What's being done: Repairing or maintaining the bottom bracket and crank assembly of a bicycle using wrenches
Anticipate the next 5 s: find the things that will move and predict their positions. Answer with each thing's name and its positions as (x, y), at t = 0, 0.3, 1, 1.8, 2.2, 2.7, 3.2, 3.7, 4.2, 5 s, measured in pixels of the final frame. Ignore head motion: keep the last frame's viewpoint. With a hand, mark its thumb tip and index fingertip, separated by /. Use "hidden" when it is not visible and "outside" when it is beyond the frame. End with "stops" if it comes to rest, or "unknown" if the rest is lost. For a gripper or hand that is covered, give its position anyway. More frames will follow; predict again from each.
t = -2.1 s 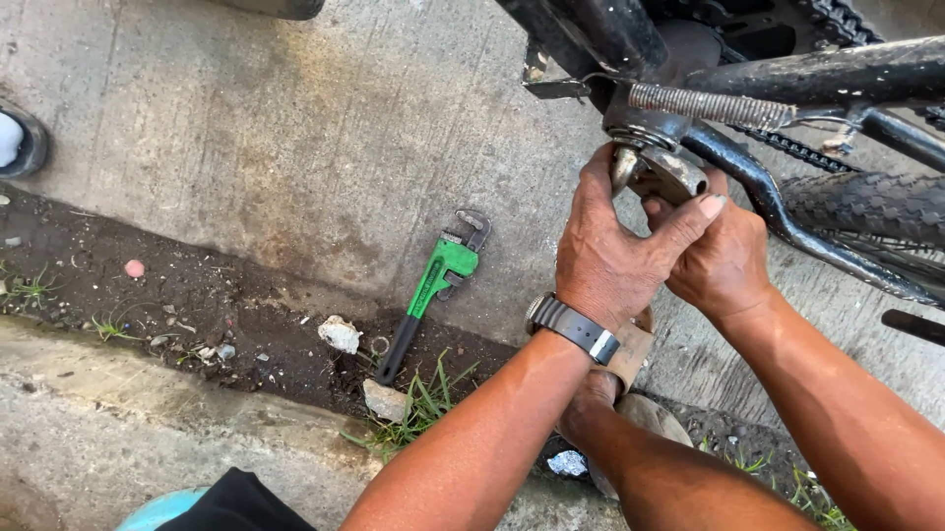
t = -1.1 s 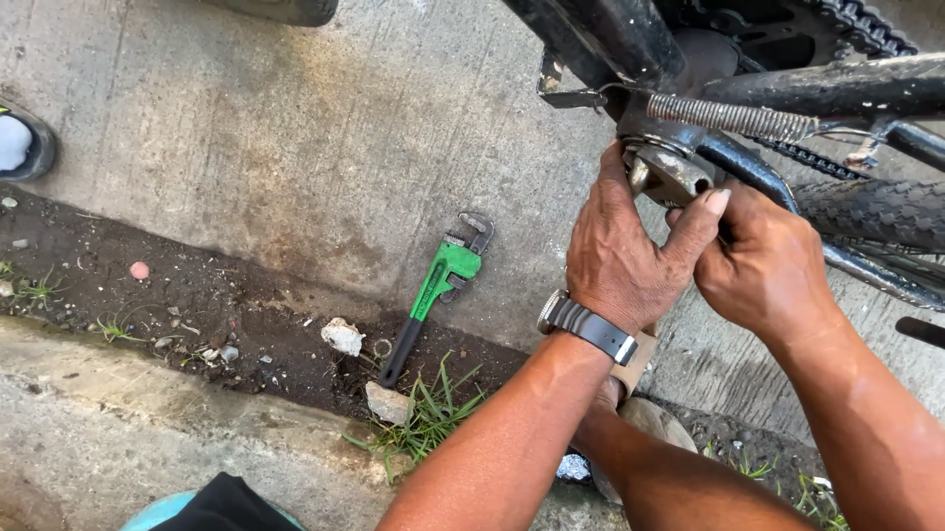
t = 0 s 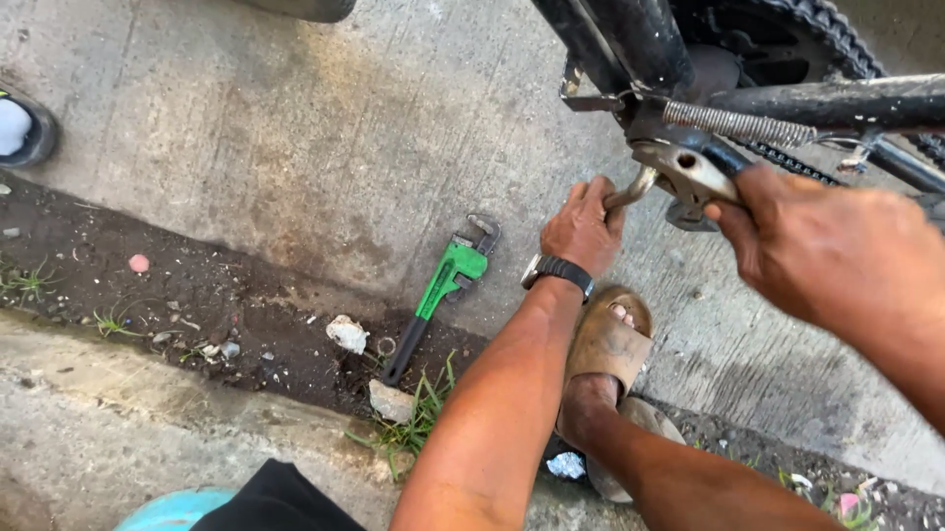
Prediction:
adjustable wrench with green and yellow handle: (700, 176) (728, 260) (707, 212) (697, 212) (708, 219) (694, 209) (694, 202) (692, 205) (738, 263) (726, 204)
metal crank arm with pedal: (623, 196) (627, 209) (615, 203) (613, 208) (612, 209) (611, 208) (611, 210) (608, 211) (596, 205) (602, 196)
left hand: (617, 213)/(611, 203) (609, 212)/(604, 207) (602, 209)/(598, 203) (608, 201)/(597, 208) (609, 202)/(598, 209) (611, 202)/(599, 209) (611, 201)/(597, 208) (605, 197)/(593, 207) (579, 191)/(566, 193) (579, 181)/(567, 188)
right hand: (732, 211)/(777, 225) (733, 289)/(748, 288) (689, 235)/(696, 210) (671, 223)/(693, 211) (686, 233)/(703, 224) (666, 217)/(677, 208) (664, 209)/(680, 202) (668, 217)/(705, 212) (728, 286)/(756, 266) (737, 226)/(772, 219)

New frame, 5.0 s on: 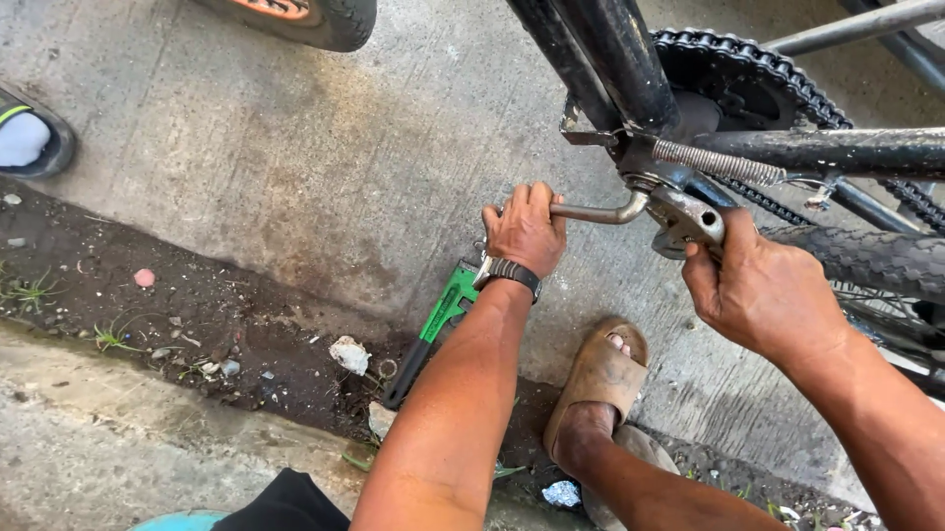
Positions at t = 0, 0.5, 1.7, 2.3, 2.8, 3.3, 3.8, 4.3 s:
adjustable wrench with green and yellow handle: (694, 221) (685, 206) (735, 245) (740, 244) (753, 268) (706, 264) (694, 254) (687, 245)
right hand: (704, 242)/(735, 235) (707, 232)/(734, 223) (791, 292)/(808, 301) (806, 294)/(825, 300) (833, 327)/(837, 272) (705, 316)/(710, 323) (687, 295)/(695, 301) (682, 280)/(686, 278)

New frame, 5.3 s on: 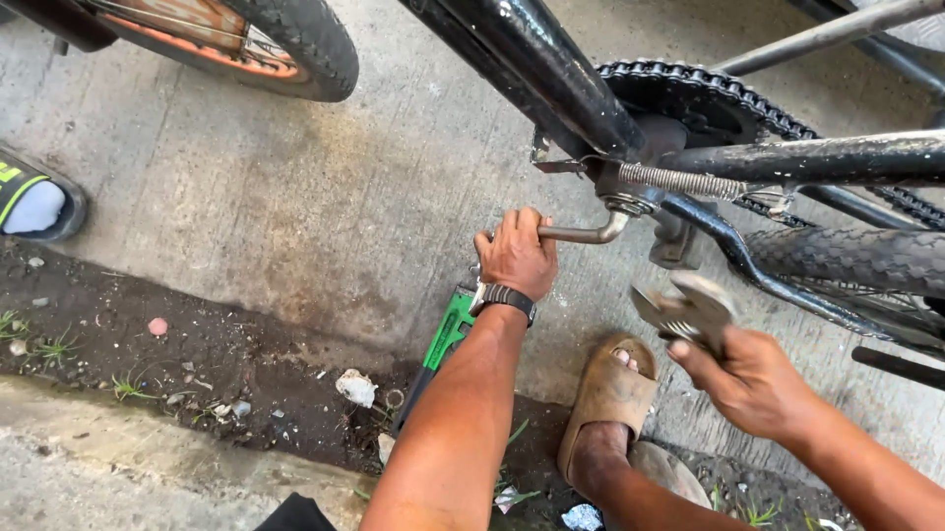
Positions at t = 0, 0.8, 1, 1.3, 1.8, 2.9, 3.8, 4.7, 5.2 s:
adjustable wrench with green and yellow handle: (694, 316) (663, 233) (663, 233) (664, 235) (670, 236) (668, 234) (673, 234) (661, 228) (681, 226)
right hand: (687, 349)/(694, 369) (666, 256)/(683, 261) (650, 251)/(680, 221) (658, 248)/(691, 259) (651, 247)/(702, 253) (649, 252)/(681, 246) (671, 260)/(698, 242) (639, 241)/(674, 239) (679, 241)/(724, 210)

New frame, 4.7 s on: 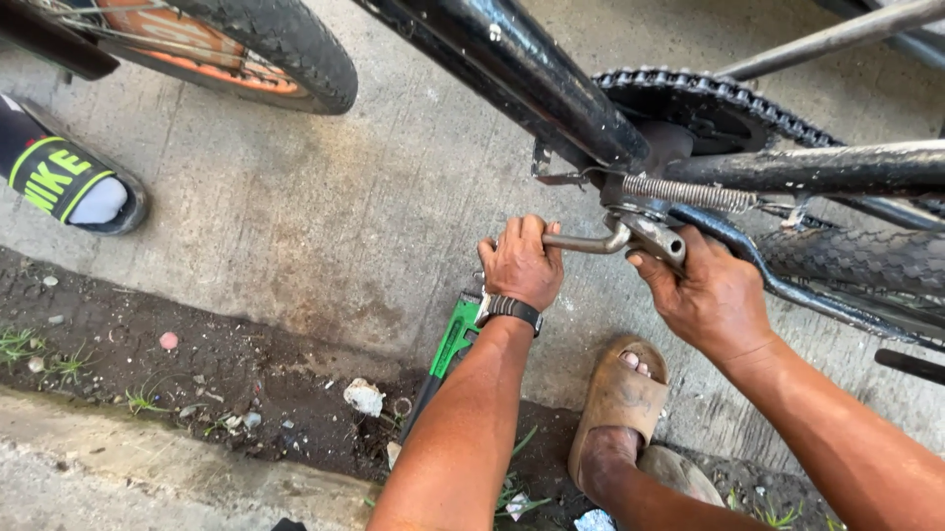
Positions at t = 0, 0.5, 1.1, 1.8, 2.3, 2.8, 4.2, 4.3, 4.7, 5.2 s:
adjustable wrench with green and yellow handle: (661, 240) (682, 238) (772, 357) (788, 368) (761, 315) (742, 298) (702, 278) (697, 276) (695, 274) (690, 265)
right hand: (641, 254)/(676, 251) (680, 254)/(725, 223) (774, 407)/(747, 364) (830, 464)/(839, 419) (790, 411)/(796, 404) (780, 377)/(779, 371) (722, 339)/(729, 336) (711, 333)/(717, 332) (712, 331)/(722, 333) (705, 324)/(719, 332)

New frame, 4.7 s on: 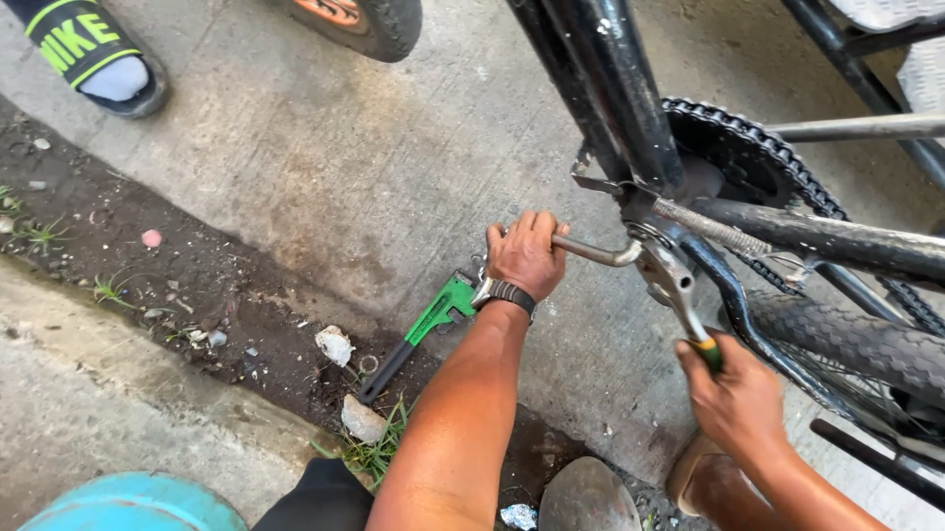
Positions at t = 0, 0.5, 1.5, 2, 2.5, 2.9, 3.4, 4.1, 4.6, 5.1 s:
adjustable wrench with green and yellow handle: (681, 296) (678, 287) (657, 258) (675, 272) (674, 267) (668, 255) (670, 256) (682, 283) (667, 269) (663, 259)
right hand: (683, 350)/(690, 354) (677, 343)/(687, 353) (640, 278)/(650, 288) (656, 287)/(673, 298) (659, 288)/(680, 295) (648, 271)/(677, 288) (650, 273)/(686, 282) (679, 318)/(700, 313) (657, 295)/(680, 301) (644, 278)/(678, 289)

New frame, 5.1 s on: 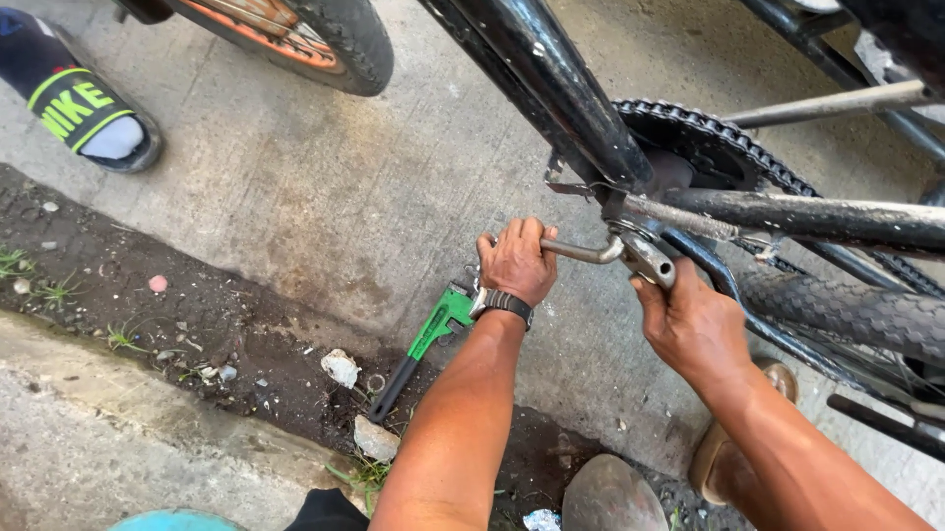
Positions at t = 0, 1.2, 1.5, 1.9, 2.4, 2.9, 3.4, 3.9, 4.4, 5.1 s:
adjustable wrench with green and yellow handle: (650, 260) (659, 275) (720, 295) (729, 381) (680, 319) (664, 303) (649, 290) (656, 291) (645, 285) (661, 290)
left hand: (554, 233)/(538, 243) (553, 231)/(540, 242) (550, 229)/(537, 240) (548, 231)/(537, 239) (551, 231)/(539, 240) (551, 229)/(537, 238) (555, 232)/(538, 241) (554, 231)/(538, 240) (554, 230)/(539, 238) (568, 261)/(557, 231)
right hand: (634, 280)/(668, 287) (669, 321)/(676, 326) (721, 337)/(720, 343) (748, 450)/(746, 402) (706, 384)/(711, 337) (675, 356)/(678, 321) (646, 329)/(650, 303) (657, 337)/(659, 309) (647, 328)/(648, 300) (661, 332)/(665, 306)

